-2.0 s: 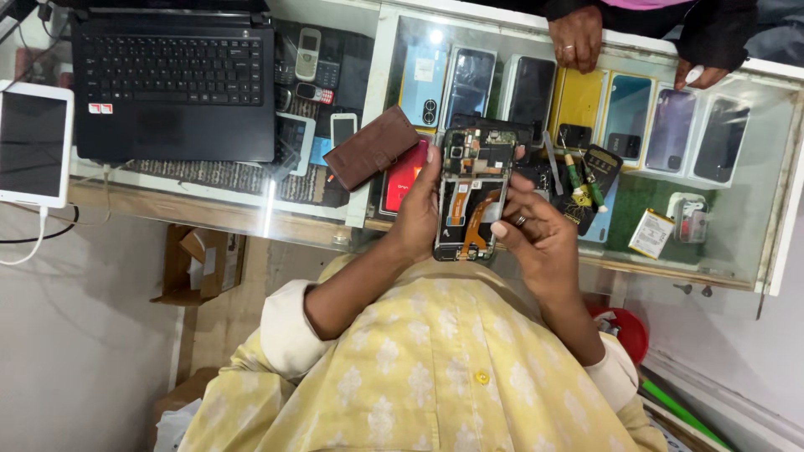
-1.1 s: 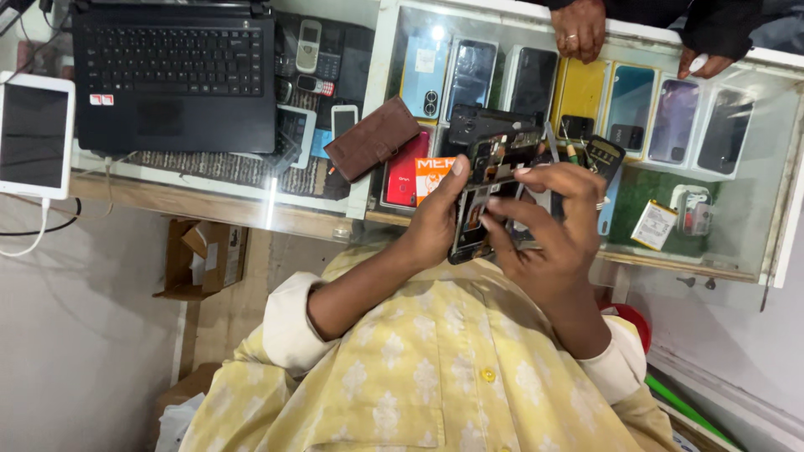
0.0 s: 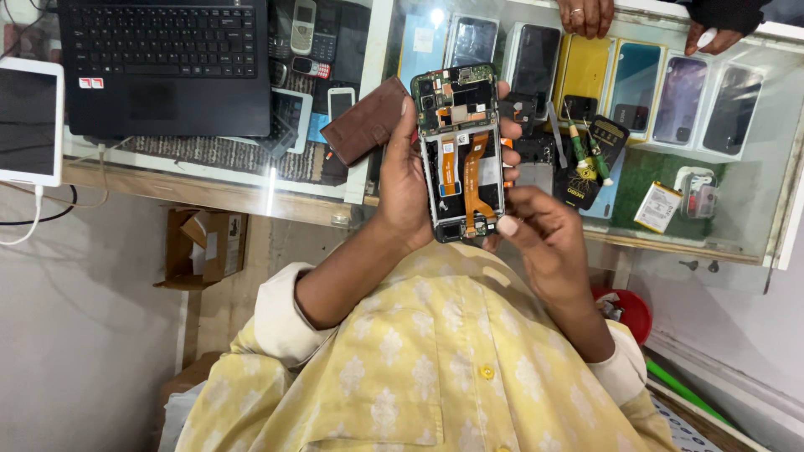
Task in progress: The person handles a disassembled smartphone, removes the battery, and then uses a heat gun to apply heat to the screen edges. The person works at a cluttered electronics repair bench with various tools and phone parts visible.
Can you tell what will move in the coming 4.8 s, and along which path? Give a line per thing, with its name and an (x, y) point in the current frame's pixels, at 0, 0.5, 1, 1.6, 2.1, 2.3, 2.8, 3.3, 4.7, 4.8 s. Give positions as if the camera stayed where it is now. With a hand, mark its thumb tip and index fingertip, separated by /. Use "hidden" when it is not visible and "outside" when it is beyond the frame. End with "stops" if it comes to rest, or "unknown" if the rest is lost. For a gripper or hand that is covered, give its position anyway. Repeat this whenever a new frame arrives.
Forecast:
disassembled smartphone: (460, 153) (461, 166) (468, 174) (480, 172) (487, 168) (485, 163) (491, 148) (481, 135) stops
left hand: (403, 95)/(498, 89) (403, 114)/(499, 111) (413, 122)/(510, 122) (428, 115)/(528, 118) (434, 101)/(541, 106) (430, 94)/(534, 99) (433, 78)/(543, 86) (426, 70)/(526, 73) (415, 61)/(525, 62) (417, 66)/(529, 67)
right hand: (506, 222)/(497, 204) (492, 239)/(478, 242) (493, 244)/(483, 250) (501, 242)/(490, 248) (521, 246)/(506, 247) (563, 213)/(551, 203) outside/(626, 450) outside/(645, 425) (526, 223)/(518, 226) (529, 228)/(518, 228)

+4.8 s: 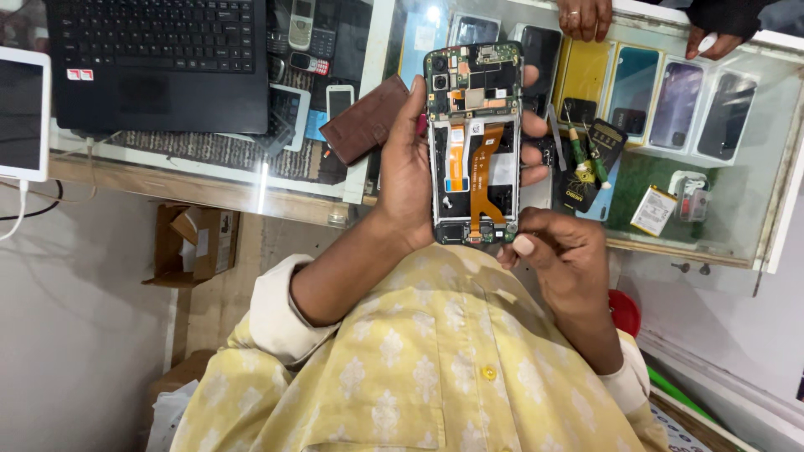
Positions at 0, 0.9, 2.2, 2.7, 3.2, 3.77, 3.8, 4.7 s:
disassembled smartphone: (475, 143) (493, 175) (494, 159) (464, 138) (486, 147) (549, 175) (552, 176) (600, 187)
left hand: (411, 77)/(523, 80) (403, 139)/(543, 131) (419, 98)/(542, 107) (404, 80)/(500, 73) (438, 114)/(507, 111) (525, 160)/(538, 119) (527, 162)/(540, 120) (594, 180)/(581, 131)
right hand: (522, 239)/(511, 238) (509, 237)/(505, 232) (484, 240)/(508, 221) (533, 221)/(587, 165) (503, 223)/(530, 192) (557, 246)/(567, 207) (560, 247)/(569, 207) (602, 253)/(611, 220)

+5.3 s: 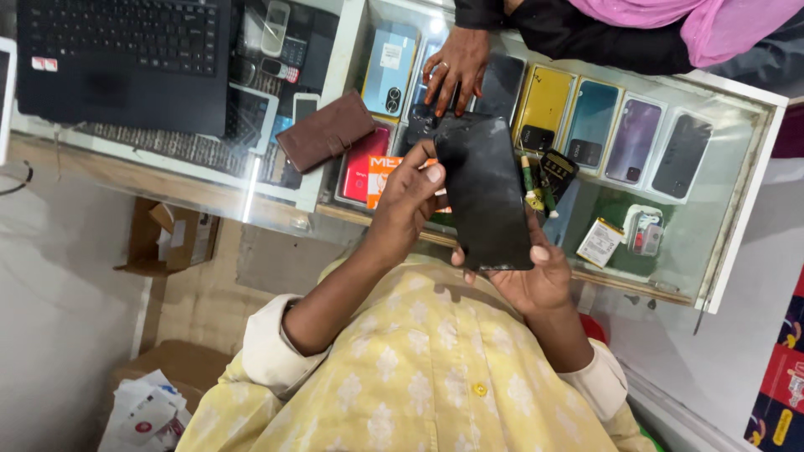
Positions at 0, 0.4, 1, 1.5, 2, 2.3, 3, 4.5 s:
disassembled smartphone: (485, 193) (460, 199) (416, 193) (362, 176) (351, 168) (366, 182) (365, 289) (362, 234)
black screen protector with yellow print: (554, 177) (554, 177) (554, 177) (554, 177) (554, 177) (554, 177) (554, 177) (522, 272)
left hand: (438, 166)/(455, 148) (421, 178)/(438, 148) (386, 182)/(403, 149) (322, 137)/(361, 110) (312, 120)/(367, 110) (333, 124)/(394, 124) (340, 230)/(403, 230) (354, 167)/(415, 188)
right hand: (536, 254)/(502, 198) (510, 255)/(461, 211) (462, 247)/(421, 206) (365, 240)/(384, 201) (373, 233)/(420, 184) (408, 243)/(434, 212) (510, 281)/(521, 244) (546, 307)/(556, 304)

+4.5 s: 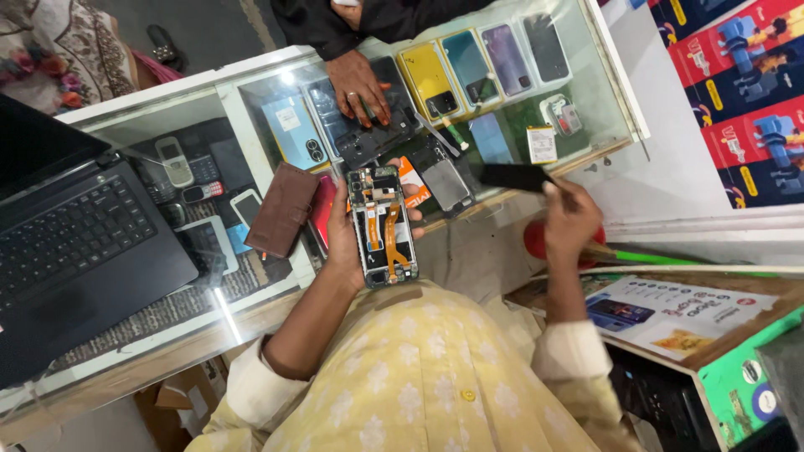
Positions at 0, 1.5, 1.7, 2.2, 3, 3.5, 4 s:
disassembled smartphone: (382, 226) (523, 372) (561, 447) outside outside outside outside
black screen protector with yellow print: (513, 177) (589, 425) outside outside outside outside outside
left hand: (339, 176)/(396, 161) (528, 319)/(573, 342) (565, 391)/(609, 416) outside outside outside outside
right hand: (549, 187)/(555, 180) (605, 376)/(614, 368) outside outside outside outside outside

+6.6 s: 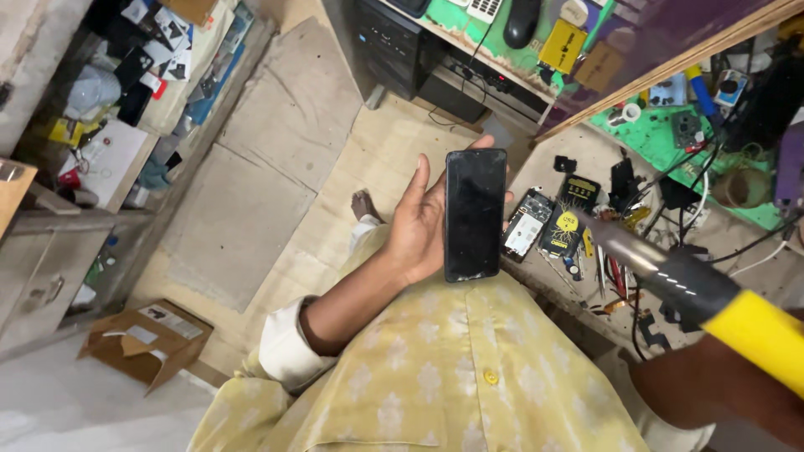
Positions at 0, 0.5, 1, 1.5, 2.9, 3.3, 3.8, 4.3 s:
disassembled smartphone: (475, 215) (479, 220) (478, 216) (479, 216) (478, 217) (477, 217) (470, 213) (470, 198)
yellow and black heat gun: (747, 324) (672, 257) (669, 245) (667, 235) (686, 223) (675, 231) (657, 246) (647, 252)
left hand: (416, 154)/(489, 142) (429, 158)/(501, 151) (430, 152)/(508, 159) (432, 152)/(509, 153) (432, 158)/(495, 166) (430, 157)/(496, 169) (422, 153)/(490, 167) (420, 140)/(484, 143)
right hand: outside (735, 300)/(754, 238) (714, 274)/(739, 224) (719, 267)/(757, 208) (735, 226)/(776, 190) (724, 236)/(779, 200) (694, 253)/(739, 216) (673, 248)/(716, 215)

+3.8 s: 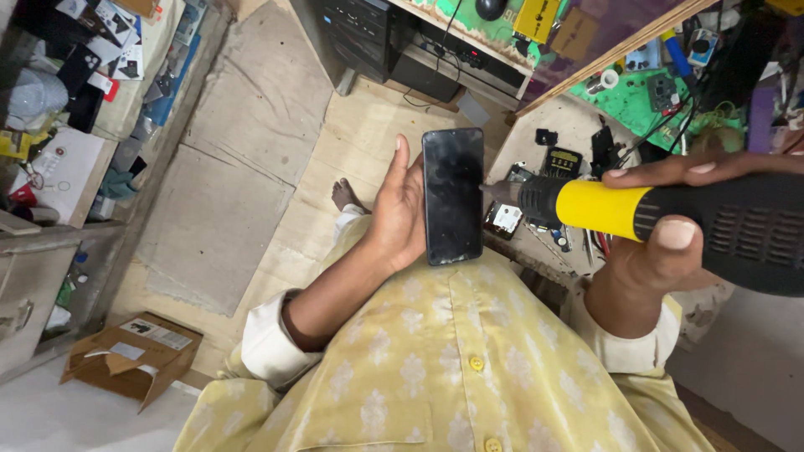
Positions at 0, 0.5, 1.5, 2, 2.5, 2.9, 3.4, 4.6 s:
disassembled smartphone: (452, 196) (451, 180) (440, 149) (444, 148) (446, 135) (446, 132) (434, 124) (439, 135)
yellow and black heat gun: (641, 213) (632, 221) (577, 190) (578, 183) (583, 172) (572, 157) (552, 154) (531, 117)
left hand: (398, 138)/(468, 147) (394, 124)/(460, 123) (389, 99)/(449, 104) (392, 94)/(453, 101) (393, 80)/(453, 83) (392, 77)/(451, 78) (382, 69)/(441, 68) (387, 84)/(441, 77)
right hand: (677, 218)/(717, 177) (657, 215)/(696, 178) (567, 184)/(598, 152) (568, 176)/(601, 145) (583, 166)/(623, 131) (566, 150)/(604, 114) (542, 147)/(574, 112) (519, 105)/(550, 75)

